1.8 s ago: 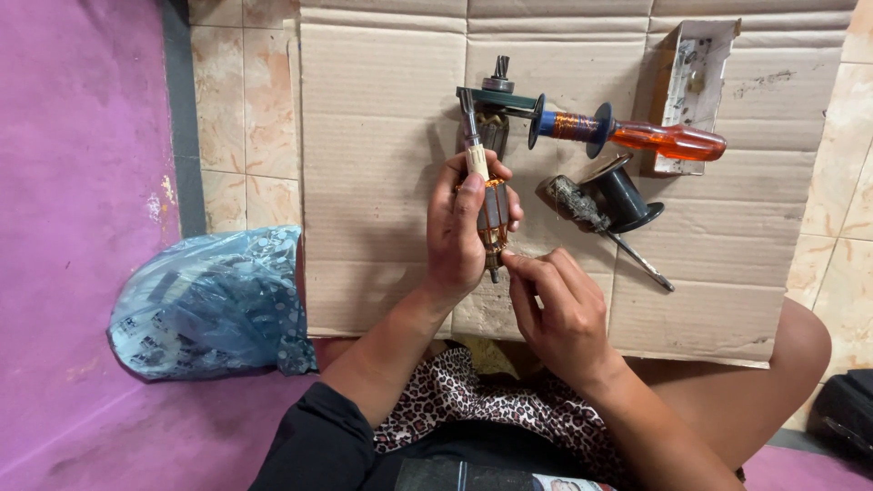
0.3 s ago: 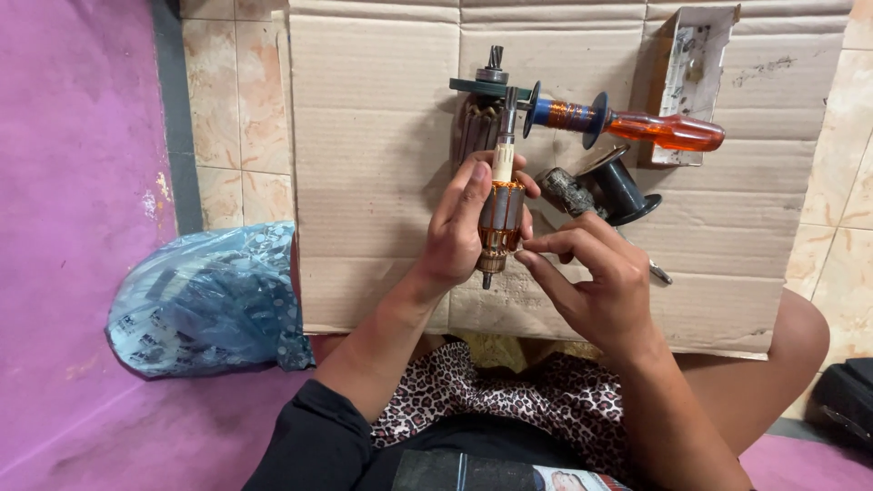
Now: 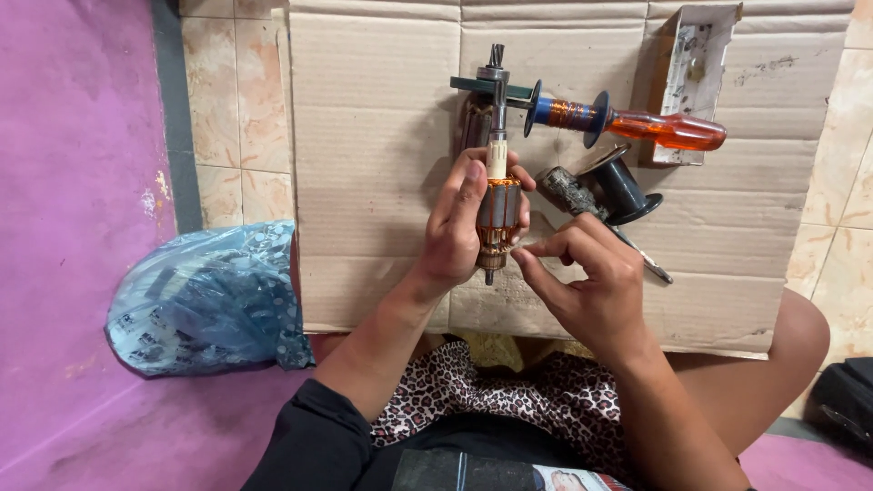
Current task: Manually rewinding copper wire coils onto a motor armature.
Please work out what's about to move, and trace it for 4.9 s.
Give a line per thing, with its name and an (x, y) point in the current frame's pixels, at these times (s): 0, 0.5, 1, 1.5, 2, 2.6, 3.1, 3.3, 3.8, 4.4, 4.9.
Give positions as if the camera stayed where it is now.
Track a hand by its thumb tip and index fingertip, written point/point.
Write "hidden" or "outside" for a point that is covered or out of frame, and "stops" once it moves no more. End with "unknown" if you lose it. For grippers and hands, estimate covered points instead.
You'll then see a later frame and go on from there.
copper-wound motor armature with cream shaft sleeve: (499, 203) (510, 213) (525, 219) (533, 231) (530, 234) (520, 217) (512, 207) (506, 203) (494, 194) (499, 194) (508, 206)
left hand: (474, 162)/(511, 154) (491, 172)/(523, 164) (528, 184)/(546, 182) (532, 199)/(561, 197) (533, 232)/(561, 219) (511, 183)/(544, 168) (502, 180)/(523, 156) (491, 177)/(511, 150) (472, 172)/(496, 142) (476, 168)/(497, 142) (493, 180)/(520, 154)
right hand: (519, 243)/(532, 249) (520, 245)/(530, 246) (536, 243)/(546, 241) (548, 232)/(559, 232) (562, 223)/(573, 226) (581, 216)/(555, 211) (549, 227)/(534, 218) (535, 237)/(520, 228) (522, 253)/(504, 243) (530, 247)/(512, 245) (525, 242)/(528, 237)

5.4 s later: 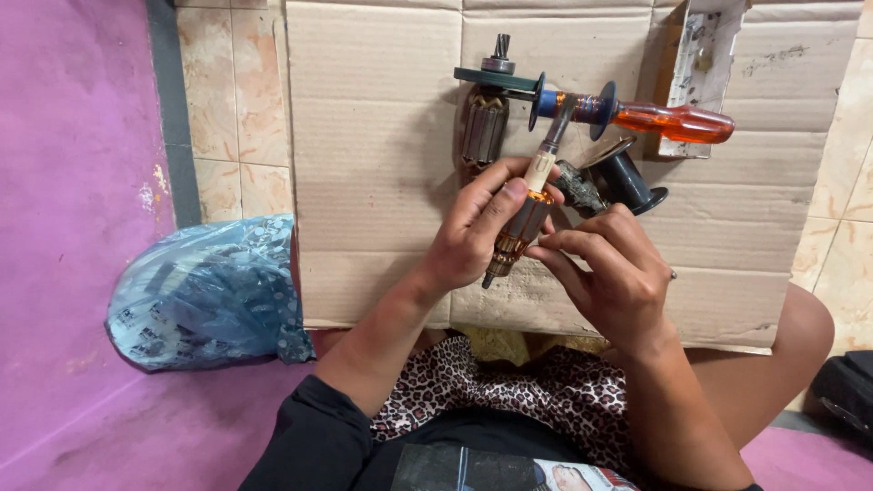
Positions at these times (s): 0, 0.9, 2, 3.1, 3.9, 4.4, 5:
copper-wound motor armature with cream shaft sleeve: (527, 214) (529, 240) (524, 222) (505, 214) (507, 217) (514, 227) (508, 217)
left hand: (518, 177)/(558, 163) (530, 210)/(566, 210) (508, 182)/(546, 178) (512, 195)/(523, 192) (509, 191)/(523, 184) (522, 210)/(530, 206) (520, 201)/(527, 195)
right hand: (533, 241)/(543, 239) (563, 234)/(573, 233) (557, 216)/(563, 227) (522, 240)/(516, 231) (519, 246)/(525, 244) (541, 220)/(546, 221) (528, 240)/(523, 240)

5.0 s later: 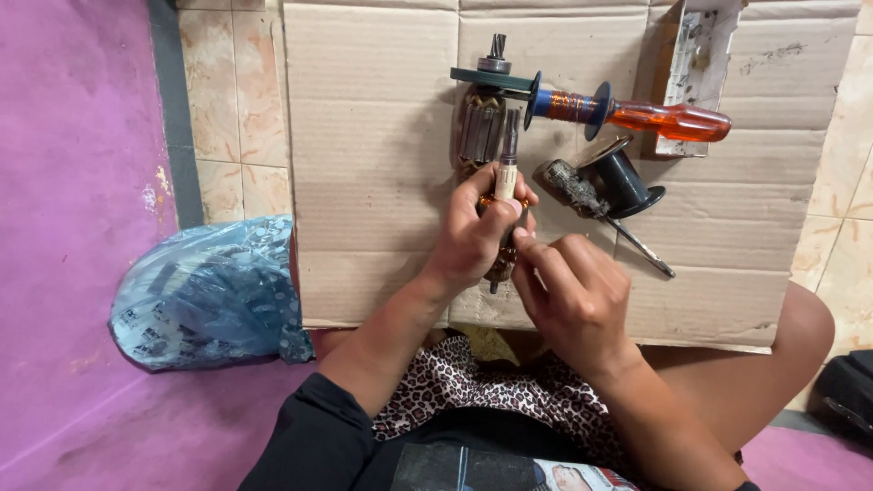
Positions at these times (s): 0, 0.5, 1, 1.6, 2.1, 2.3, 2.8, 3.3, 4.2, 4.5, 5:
copper-wound motor armature with cream shaft sleeve: (505, 218) (503, 215) (488, 212) (499, 195) (513, 184) (511, 181) (511, 186) (507, 185) (519, 191) (519, 201) (523, 202)
left hand: (517, 202)/(523, 196) (506, 179)/(522, 181) (477, 168)/(501, 170) (469, 173)/(509, 128) (505, 195)/(506, 132) (497, 192)/(506, 139) (502, 186)/(508, 137) (497, 186)/(506, 138) (505, 191)/(525, 149) (507, 209)/(522, 148) (513, 205)/(531, 160)
right hand: (524, 241)/(519, 241) (522, 255)/(513, 257) (503, 265)/(507, 268) (515, 265)/(526, 254) (523, 250)/(539, 243) (517, 252)/(536, 245) (525, 259)/(527, 247) (553, 263)/(519, 246) (547, 251)/(542, 236) (548, 248)/(548, 239) (549, 242)/(555, 236)

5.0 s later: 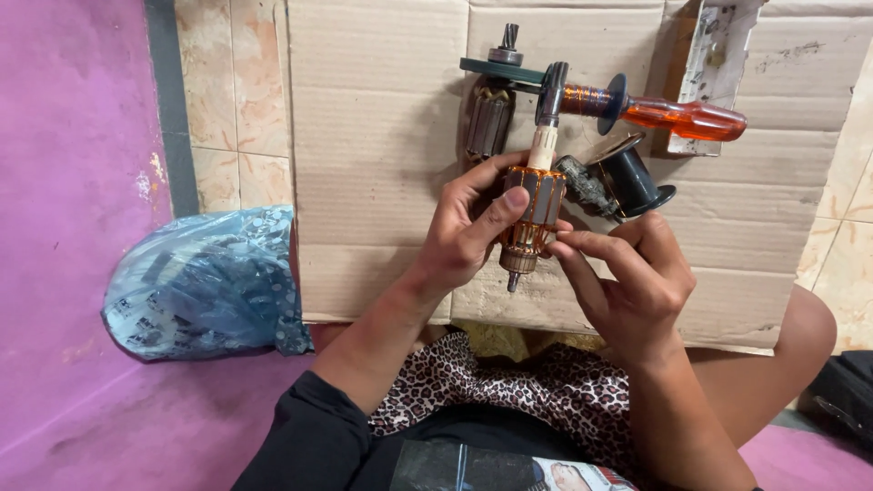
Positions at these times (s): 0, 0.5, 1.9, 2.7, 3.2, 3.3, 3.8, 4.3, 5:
copper-wound motor armature with cream shaft sleeve: (535, 196) (540, 200) (548, 222) (541, 237) (545, 237) (548, 237) (559, 231) (545, 206) (539, 206)
left hand: (525, 199)/(543, 154) (525, 185)/(555, 166) (534, 197)/(565, 199) (537, 231)/(569, 222) (547, 246)/(566, 215) (554, 251)/(569, 211) (562, 247)/(569, 206) (539, 215)/(550, 177) (560, 240)/(539, 182)
right hand: (559, 239)/(566, 232) (556, 241)/(569, 237) (560, 246)/(577, 239) (583, 235)/(596, 231) (588, 223)/(598, 226) (593, 216)/(600, 226) (597, 205)/(602, 219) (570, 212)/(574, 202) (573, 242)/(569, 222)

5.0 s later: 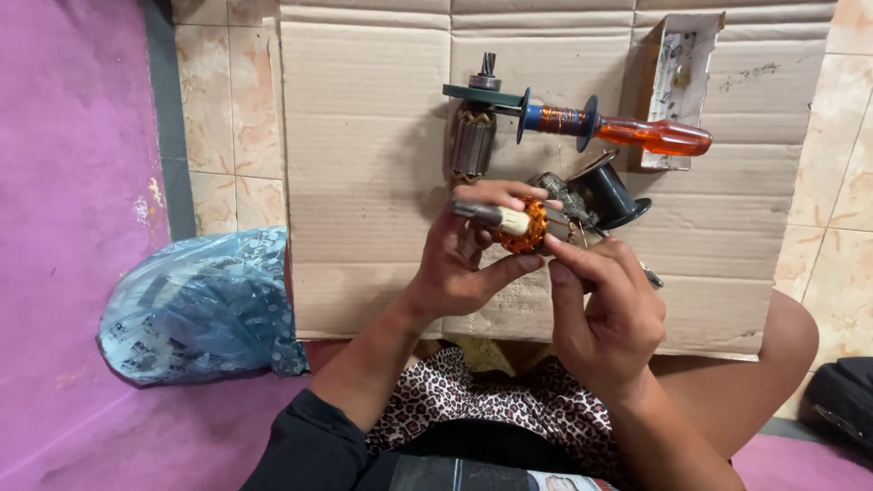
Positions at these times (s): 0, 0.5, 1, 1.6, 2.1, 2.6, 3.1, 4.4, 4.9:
copper-wound motor armature with cream shaft sleeve: (524, 225) (533, 238) (534, 240) (537, 256) (532, 257) (530, 251) (537, 260) (513, 254) (514, 256)
left hand: (545, 257)/(522, 202) (549, 263)/(541, 240) (550, 271)/(535, 247) (558, 291)/(539, 256) (546, 289)/(522, 252) (547, 286)/(515, 250) (554, 302)/(518, 193) (528, 279)/(552, 217) (539, 268)/(556, 216)
right hand: (557, 259)/(553, 240) (540, 268)/(529, 257) (542, 267)/(535, 261) (574, 255)/(551, 254) (585, 253)/(549, 250) (573, 265)/(570, 243) (572, 248)/(581, 233) (573, 244)/(579, 237) (571, 242)/(597, 251)

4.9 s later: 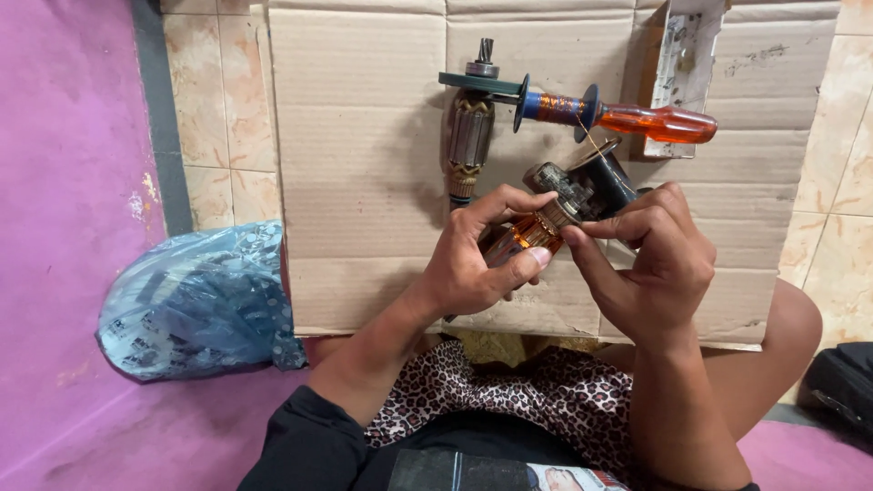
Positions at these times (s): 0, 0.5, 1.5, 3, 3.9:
copper-wound motor armature with cream shaft sleeve: (510, 245) (510, 235) (500, 227) (503, 220) (517, 213)
left hand: (536, 258)/(553, 204) (528, 250)/(548, 207) (500, 207)/(512, 167) (494, 199)/(510, 166) (510, 248)/(525, 143)
right hand: (569, 231)/(595, 239) (556, 234)/(587, 252) (512, 252)/(526, 262) (500, 265)/(506, 261) (515, 262)/(518, 251)

